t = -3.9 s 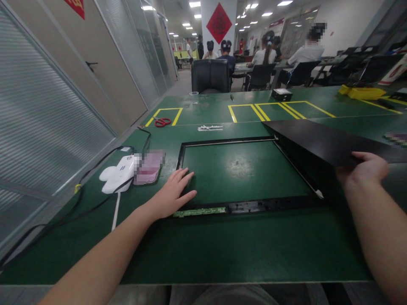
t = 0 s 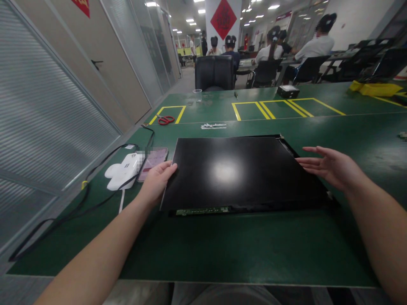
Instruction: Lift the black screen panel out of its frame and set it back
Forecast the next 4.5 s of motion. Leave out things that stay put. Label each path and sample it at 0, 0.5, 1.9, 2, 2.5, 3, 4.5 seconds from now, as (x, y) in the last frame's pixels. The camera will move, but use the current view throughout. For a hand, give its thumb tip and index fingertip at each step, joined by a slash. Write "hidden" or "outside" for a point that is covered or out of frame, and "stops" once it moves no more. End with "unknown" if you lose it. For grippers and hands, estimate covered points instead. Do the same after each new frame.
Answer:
black screen panel: (234, 169) (231, 167) (242, 167) (243, 168) stops
left hand: (180, 167)/(181, 165) (176, 163)/(177, 162) (185, 168)/(187, 157) (187, 169)/(188, 159) (189, 170)/(190, 159) (192, 172)/(191, 161) (194, 177)/(191, 165)
right hand: (312, 152)/(303, 149) (312, 149)/(300, 150) (302, 152)/(293, 156) (301, 152)/(293, 156) (298, 154)/(293, 157) (297, 155)/(293, 157) (295, 156)/(290, 159)

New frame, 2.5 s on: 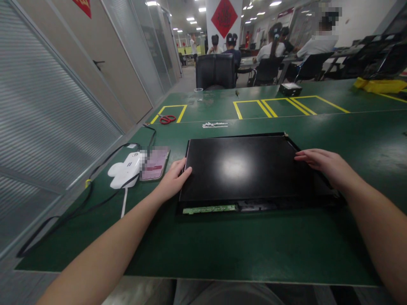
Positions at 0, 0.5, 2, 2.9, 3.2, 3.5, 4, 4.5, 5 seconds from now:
left hand: (191, 169)/(192, 158) (194, 171)/(192, 160) (196, 175)/(193, 164) (203, 197)/(210, 186) (203, 197)/(211, 185) (205, 215)/(213, 186) (206, 221)/(216, 189) (206, 221)/(217, 192) (206, 221)/(218, 198)
right hand: (301, 152)/(296, 156) (300, 153)/(295, 156) (298, 155)/(293, 158) (306, 160)/(305, 157) (299, 176)/(295, 159) (305, 194)/(295, 159) stops

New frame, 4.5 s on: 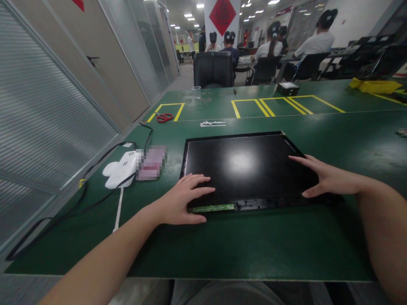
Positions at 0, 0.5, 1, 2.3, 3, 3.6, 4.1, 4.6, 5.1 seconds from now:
left hand: (204, 221)/(215, 191) (204, 220)/(216, 197) (205, 218)/(219, 207) (205, 219)/(207, 181) unknown
right hand: (301, 193)/(291, 157) (301, 191)/(290, 157) (300, 191)/(290, 158) (300, 192)/(292, 160) (300, 164)/(297, 156) (305, 161)/(302, 157) (307, 166)/(299, 157) stops

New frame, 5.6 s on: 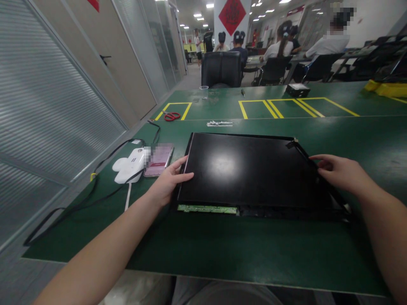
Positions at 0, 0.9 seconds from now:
left hand: (195, 176)/(191, 156) (193, 174)/(188, 145)
right hand: (317, 170)/(309, 162) (315, 157)/(313, 160)

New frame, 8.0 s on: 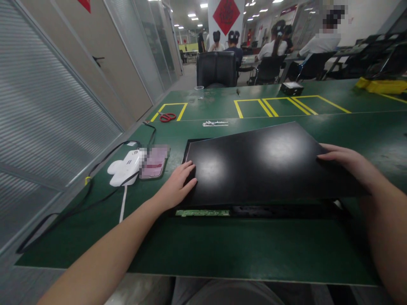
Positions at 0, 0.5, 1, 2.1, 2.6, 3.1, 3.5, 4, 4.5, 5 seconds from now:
black screen panel: (259, 164) (251, 170) (246, 172) stops
left hand: (196, 179)/(196, 167) (196, 180)/(196, 168) (196, 180)/(197, 168) (201, 201)/(210, 191) (211, 229)/(224, 204) (210, 226)/(223, 215) stops
right hand: (314, 156)/(305, 148) (317, 156)/(312, 152) (319, 156)/(313, 153) (299, 203)/(280, 174) (294, 208)/(272, 178) (293, 205)/(269, 178) (292, 204)/(267, 174) (292, 203)/(267, 173) (290, 203)/(266, 173) (288, 202)/(263, 175)

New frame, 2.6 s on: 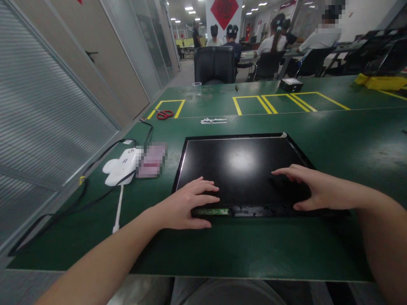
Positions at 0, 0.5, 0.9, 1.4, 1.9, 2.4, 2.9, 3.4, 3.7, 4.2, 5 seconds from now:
left hand: (209, 228)/(222, 203) (209, 225)/(222, 213) (210, 225)/(222, 213) (210, 225)/(222, 213) (211, 225)/(223, 213) (211, 224)/(223, 212) (212, 223)/(225, 212) stops
right hand: (293, 205)/(271, 176) (292, 203)/(267, 175) (291, 202)/(266, 171) (291, 201)/(266, 171) (289, 200)/(265, 171) (287, 200)/(262, 173) (285, 199)/(260, 173) (286, 198)/(261, 172) (285, 198)/(260, 173) (284, 196)/(260, 172) (303, 193)/(296, 155)

